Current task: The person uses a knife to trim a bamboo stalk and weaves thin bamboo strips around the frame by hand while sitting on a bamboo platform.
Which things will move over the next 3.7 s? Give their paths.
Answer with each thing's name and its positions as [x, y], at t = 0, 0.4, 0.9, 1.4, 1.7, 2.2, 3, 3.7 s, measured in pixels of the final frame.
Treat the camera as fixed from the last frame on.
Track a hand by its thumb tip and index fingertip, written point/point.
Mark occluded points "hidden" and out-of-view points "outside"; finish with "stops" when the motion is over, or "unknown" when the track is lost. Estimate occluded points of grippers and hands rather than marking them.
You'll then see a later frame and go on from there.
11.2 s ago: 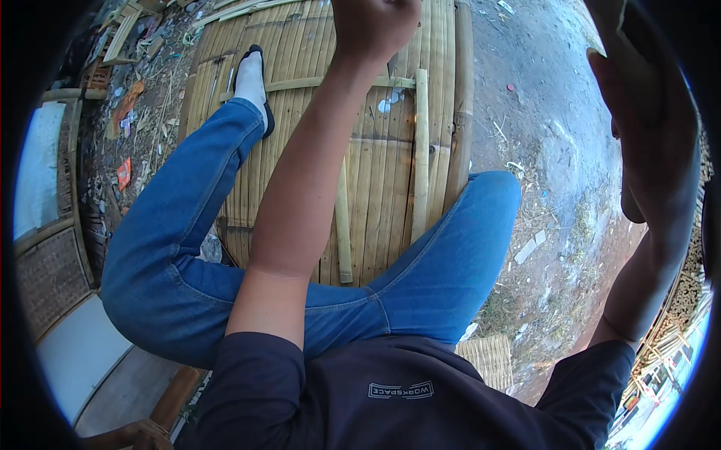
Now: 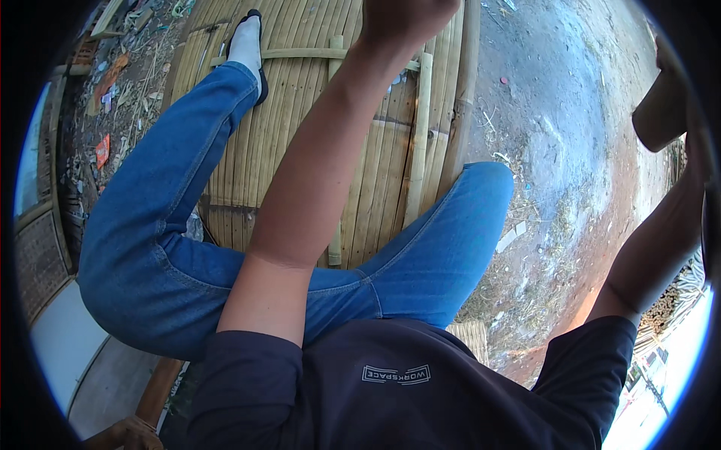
black-handled knife: hidden outside [405, 26] [423, 37] [414, 31] [435, 50] [413, 47] hidden
thick notched bamboo stalk: hidden [665, 125] [485, 61] [443, 66] [438, 72] [440, 76] [439, 77] [640, 75]
left hand: outside outside outside outside outside [488, 17]/[466, 27] outside outside

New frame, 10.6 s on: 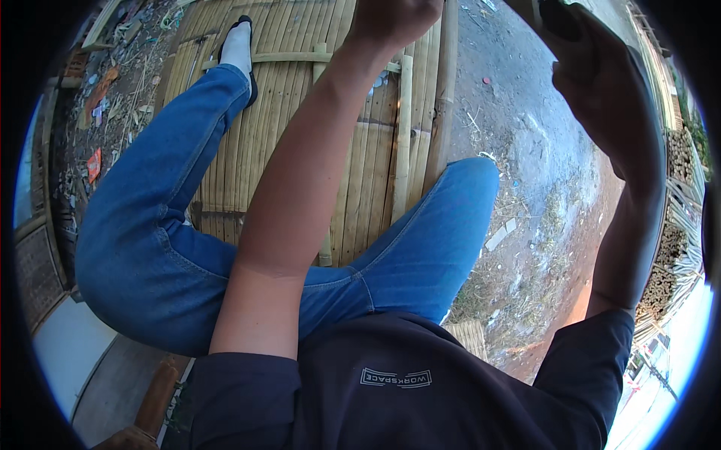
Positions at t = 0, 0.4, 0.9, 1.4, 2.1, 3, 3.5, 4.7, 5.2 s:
black-handled knife: hidden outside [362, 26] [389, 37] [381, 35] [380, 35] [374, 43] [378, 48] [379, 50]
thick notched bamboo stalk: [558, 28] [553, 68] [430, 70] [429, 70] [421, 74] [424, 77] stops
left hand: outside outside/[400, 8] outside/[340, 6] outside/[384, 10] outside outside outside outside outside
right hand: [599, 24]/[614, 15] [518, 56]/[524, 49] [405, 83]/[411, 77] [403, 86]/[405, 84] [398, 85]/[401, 82] [404, 87]/[402, 86] [405, 87]/[406, 85] stops

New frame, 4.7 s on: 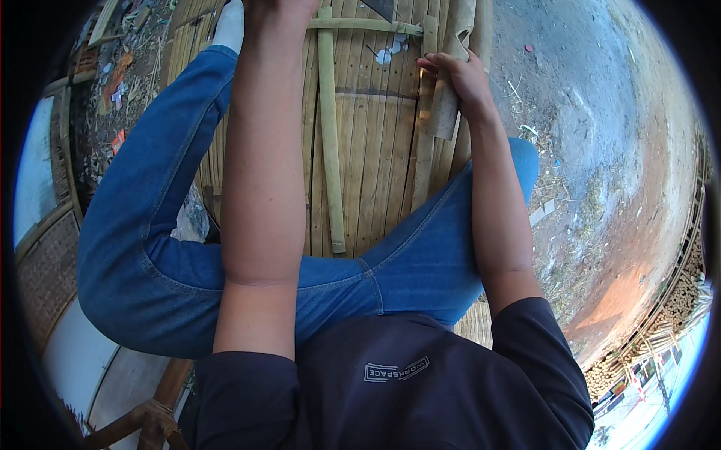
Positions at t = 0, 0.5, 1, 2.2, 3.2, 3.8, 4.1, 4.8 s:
black-handled knife: [377, 8] [382, 11] [389, 9] [364, 2] [374, 15] [383, 25] [368, 1] hidden
thick notched bamboo stalk: [456, 45] [459, 46] [457, 45] [460, 40] [462, 43] [462, 46] [470, 39] hidden

